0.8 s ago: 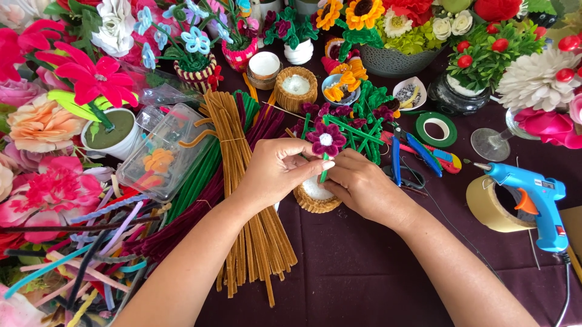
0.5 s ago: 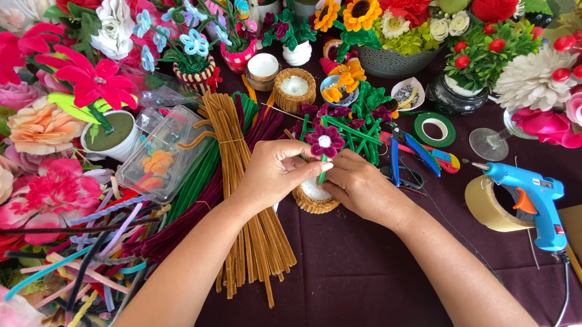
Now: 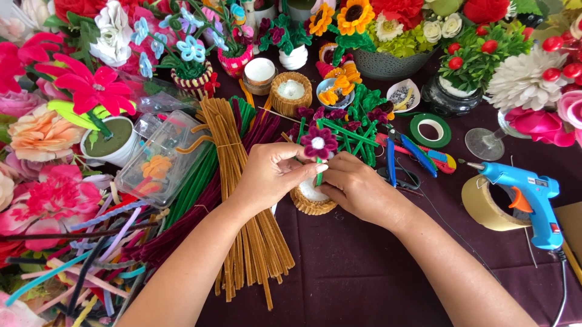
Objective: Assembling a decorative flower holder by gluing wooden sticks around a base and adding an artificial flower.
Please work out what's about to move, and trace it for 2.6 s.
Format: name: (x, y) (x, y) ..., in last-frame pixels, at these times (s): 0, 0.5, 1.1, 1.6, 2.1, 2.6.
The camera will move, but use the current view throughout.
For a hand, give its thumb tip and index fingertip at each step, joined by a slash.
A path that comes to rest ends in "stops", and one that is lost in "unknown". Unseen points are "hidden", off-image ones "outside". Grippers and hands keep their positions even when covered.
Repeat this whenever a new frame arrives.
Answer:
right hand: (322, 188)/(325, 186) (321, 187)/(323, 187) (322, 189)/(323, 186) (322, 188)/(320, 185) (320, 188)/(321, 185) (331, 180)/(326, 168)

